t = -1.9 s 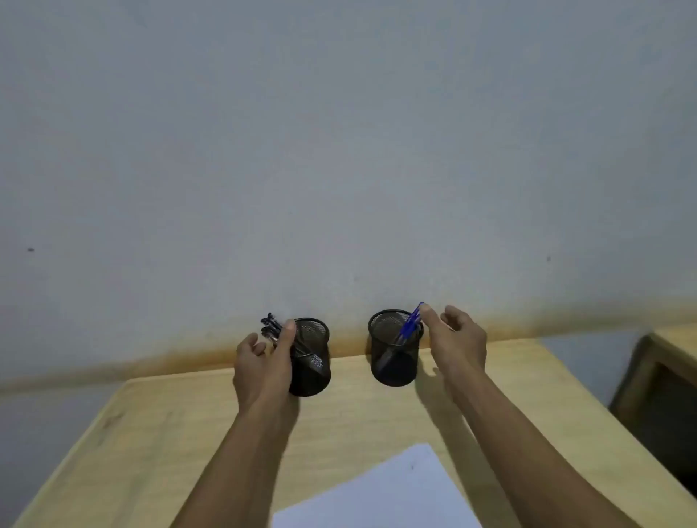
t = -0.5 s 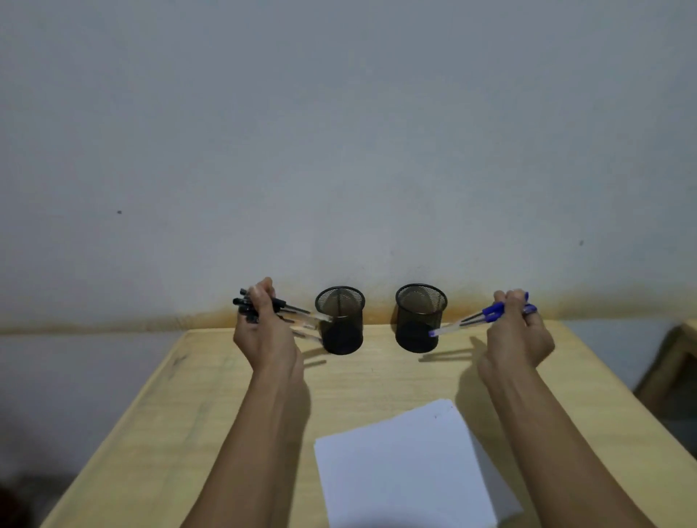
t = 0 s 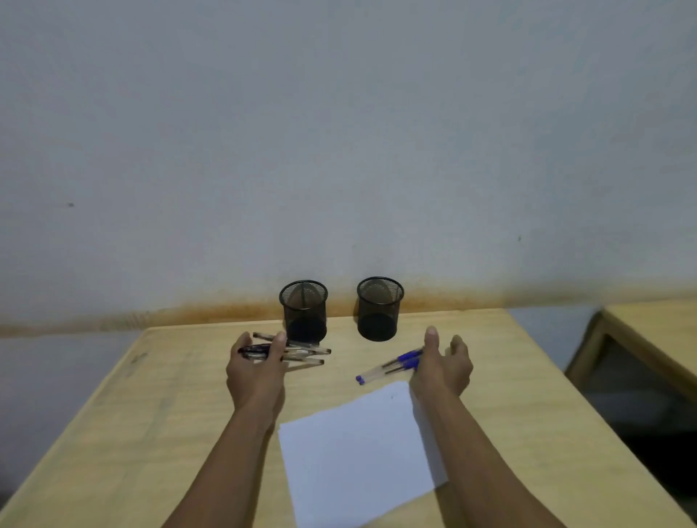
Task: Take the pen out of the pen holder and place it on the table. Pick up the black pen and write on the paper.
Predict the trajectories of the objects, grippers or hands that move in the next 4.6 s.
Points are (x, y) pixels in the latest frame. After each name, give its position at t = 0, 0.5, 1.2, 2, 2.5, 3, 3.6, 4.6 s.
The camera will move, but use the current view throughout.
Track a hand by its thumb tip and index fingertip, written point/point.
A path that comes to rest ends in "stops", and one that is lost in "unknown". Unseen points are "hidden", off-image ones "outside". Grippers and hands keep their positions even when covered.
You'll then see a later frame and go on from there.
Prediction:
black gel pen: (285, 357) (302, 386) (282, 395) (317, 436) (390, 409) (429, 376) (407, 401) (330, 403)
black gel pen: (286, 352) (296, 366) stops
clear pen cap with black clip: hidden (270, 396) (270, 396) (278, 432) (344, 437) (248, 412) (254, 398) (252, 396)
left hand: (282, 333)/(255, 334) (276, 329)/(229, 315) (259, 448)/(244, 433) (272, 449)/(272, 415) (346, 443)/(345, 438) (241, 423)/(242, 424) (254, 405)/(247, 386) (283, 464)/(279, 441)
right hand: (435, 327)/(454, 336) (443, 318)/(465, 314) (305, 384)/(300, 371) (322, 437)/(324, 431) (370, 405)/(364, 420) (405, 369)/(403, 372) (372, 410)/(378, 410) (294, 425)/(299, 419)

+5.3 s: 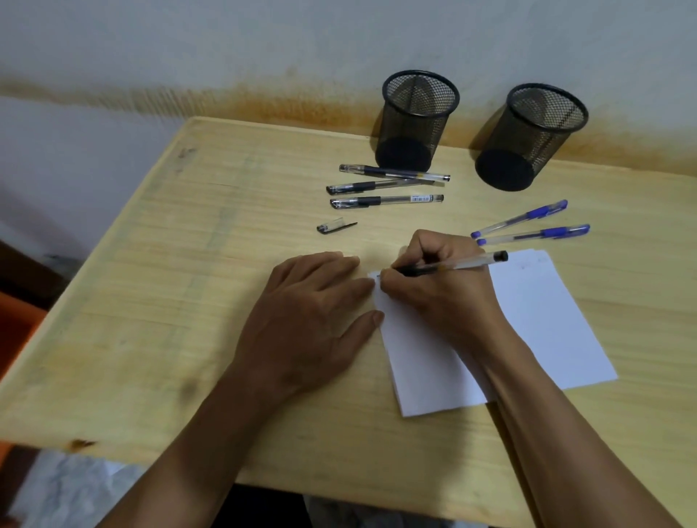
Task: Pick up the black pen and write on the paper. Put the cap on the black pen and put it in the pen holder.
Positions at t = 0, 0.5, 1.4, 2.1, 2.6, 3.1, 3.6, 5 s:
black gel pen: (446, 266) (454, 265) (458, 265) (458, 266) (509, 248) (543, 275) (618, 262) (480, 230)
clear pen cap with black clip: (334, 226) (334, 226) (334, 226) (334, 226) (343, 230) (353, 236) (462, 298) (457, 219)
left hand: (373, 312)/(365, 281) (374, 314)/(365, 283) (375, 314)/(366, 283) (374, 314)/(367, 280) (347, 260)/(338, 237) (353, 238)/(353, 238) (450, 308)/(461, 298) (475, 227)/(484, 208)
right hand: (378, 270)/(400, 276) (386, 271)/(403, 276) (393, 272)/(408, 277) (395, 273)/(413, 281) (443, 238)/(453, 232) (518, 270)/(521, 258) (632, 270)/(612, 272) (477, 235)/(479, 233)

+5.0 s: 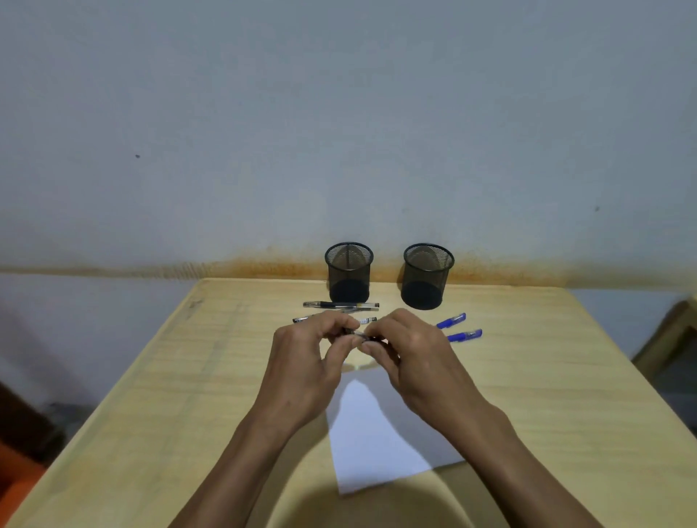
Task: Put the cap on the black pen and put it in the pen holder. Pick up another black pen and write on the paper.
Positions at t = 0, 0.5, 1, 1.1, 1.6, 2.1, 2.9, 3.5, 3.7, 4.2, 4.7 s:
black gel pen: (376, 337) (374, 228) (362, 262) (363, 262) (357, 267) stops
black gel pen: (365, 321) (365, 321) (365, 321) (365, 321) (331, 325) (343, 318) (410, 358) (474, 350) (469, 369) (441, 369) (390, 353)
clear pen cap with black clip: (351, 332) (398, 207) (375, 242) (376, 241) (375, 249) stops
clear pen cap with black clip: hidden hidden hidden hidden hidden (312, 308) (360, 386) (290, 360) stops
left hand: (356, 336)/(358, 325) (352, 263)/(318, 239) (351, 264)/(327, 242) (353, 264)/(329, 242) (352, 265)/(329, 245) (309, 268)/(294, 253) (362, 388)/(366, 386) (291, 362)/(287, 371) (293, 355)/(291, 358) (327, 392)/(319, 364) (334, 404)/(326, 374)
right hand: (365, 341)/(368, 340) (387, 207)/(390, 219) (366, 242)/(370, 247) (367, 243)/(372, 245) (337, 317)/(344, 324) (351, 316)/(351, 322) (383, 357)/(382, 369) (443, 347)/(439, 351) (421, 376)/(434, 372) (392, 380)/(400, 373) (348, 373)/(352, 367)

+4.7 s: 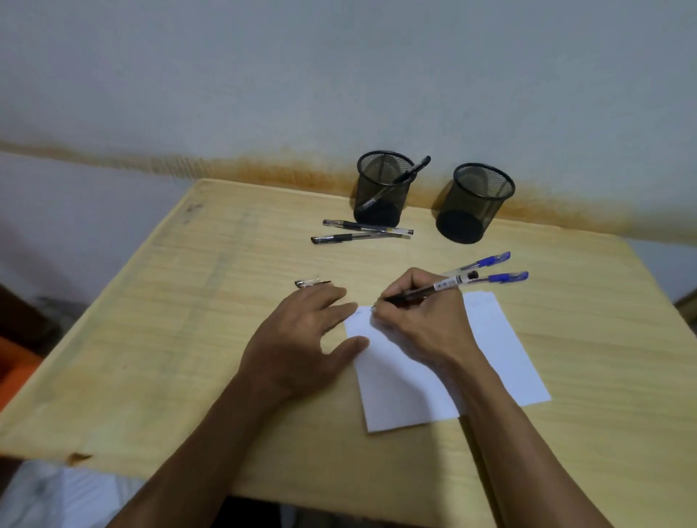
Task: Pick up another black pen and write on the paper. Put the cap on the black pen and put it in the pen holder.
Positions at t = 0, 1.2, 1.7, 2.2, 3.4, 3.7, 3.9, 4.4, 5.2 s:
black gel pen: (427, 291) (424, 300) (429, 301) (430, 300) (451, 293) (476, 305) (493, 328) (540, 308) (483, 310)
clear pen cap with black clip: (310, 283) (310, 283) (310, 283) (310, 283) (316, 287) (315, 284) (313, 290) (399, 303) (409, 324)
left hand: (362, 340)/(350, 305) (361, 338)/(350, 306) (359, 339)/(350, 307) (360, 338)/(350, 307) (322, 293)/(317, 269) (313, 282)/(309, 276) (301, 289)/(304, 292) (385, 312)/(394, 302) (394, 327)/(404, 320)
right hand: (379, 308)/(385, 302) (377, 308)/(388, 312) (381, 308)/(393, 312) (381, 308)/(391, 312) (399, 292)/(405, 289) (422, 302)/(425, 289) (447, 321)/(453, 317) (509, 294)/(495, 299) (467, 313)/(464, 342)

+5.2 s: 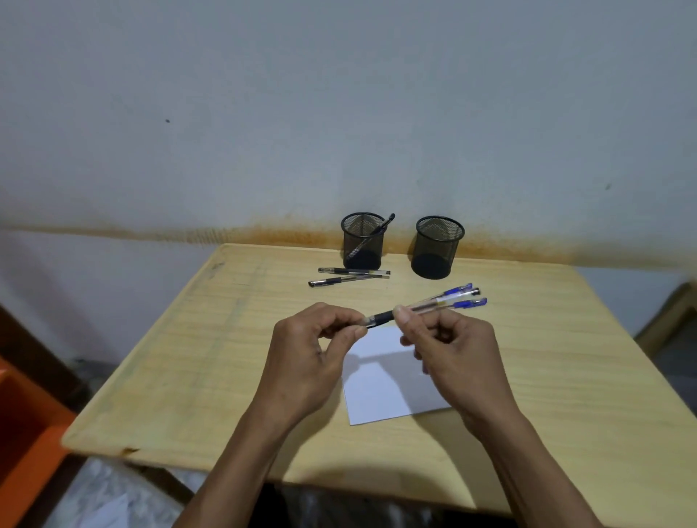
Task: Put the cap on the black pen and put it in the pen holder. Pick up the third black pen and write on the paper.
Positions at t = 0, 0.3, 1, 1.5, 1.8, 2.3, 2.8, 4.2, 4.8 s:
black gel pen: (414, 309) (385, 315) (418, 201) (382, 225) (378, 228) (374, 234) stops
black gel pen: (354, 271) (354, 271) (354, 271) (354, 271) (354, 271) (363, 269) (363, 256) (456, 314) (422, 312)
clear pen cap with black clip: (365, 323) (365, 312) (440, 186) (399, 209) (391, 215) stops
clear pen cap with black clip: (327, 270) (327, 270) hidden hidden hidden hidden (329, 255) (323, 310) (317, 309)
left hand: (356, 328)/(362, 322) (355, 309)/(361, 300) (360, 236)/(341, 218) (363, 231)/(349, 220) (362, 230)/(348, 217) (363, 231)/(345, 215) (333, 259)/(333, 245) (318, 302)/(318, 310) (356, 347)/(356, 331)
right hand: (401, 311)/(405, 334) (383, 319)/(376, 304) (432, 185)/(435, 191) (394, 204)/(395, 217) (386, 211)/(389, 218) (375, 273)/(381, 274) (381, 261)/(384, 265) (439, 309)/(430, 318) (384, 326)/(387, 319)

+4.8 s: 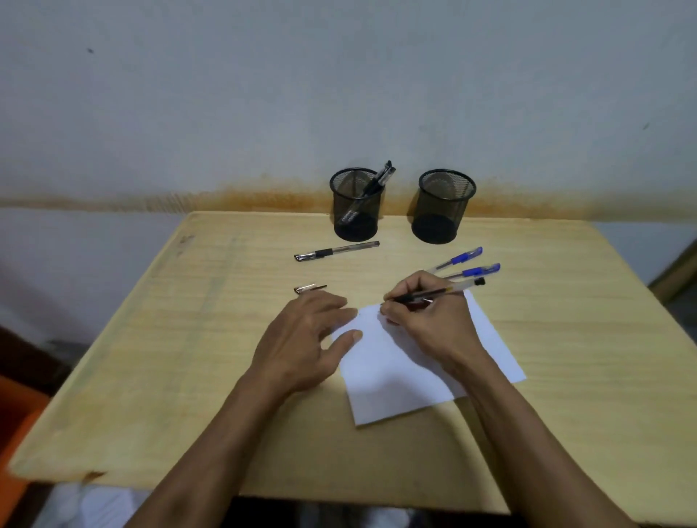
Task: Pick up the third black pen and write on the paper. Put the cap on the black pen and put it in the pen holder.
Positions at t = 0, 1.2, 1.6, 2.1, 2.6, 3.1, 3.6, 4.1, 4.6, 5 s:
black gel pen: (435, 292) (417, 297) (416, 297) (418, 297) (421, 296) (441, 299) (426, 294) (455, 287) (460, 296) (453, 296)
clear pen cap with black clip: (308, 288) (308, 288) (308, 288) (308, 288) (308, 288) (313, 291) (309, 297) (348, 299) (375, 309) (374, 304)
left hand: (356, 333)/(354, 312) (355, 333)/(350, 316) (354, 332)/(349, 315) (354, 331)/(350, 314) (353, 333)/(349, 315) (316, 300)/(310, 284) (302, 296)/(307, 299) (333, 308)/(344, 303) (358, 315)/(372, 309) (361, 305)/(374, 299)
right hand: (388, 307)/(391, 300) (375, 308)/(388, 311) (375, 308)/(387, 310) (377, 310)/(390, 312) (381, 308)/(393, 310) (397, 297)/(405, 299) (387, 299)/(388, 290) (417, 281)/(413, 276) (414, 287)/(412, 304) (414, 284)/(411, 301)

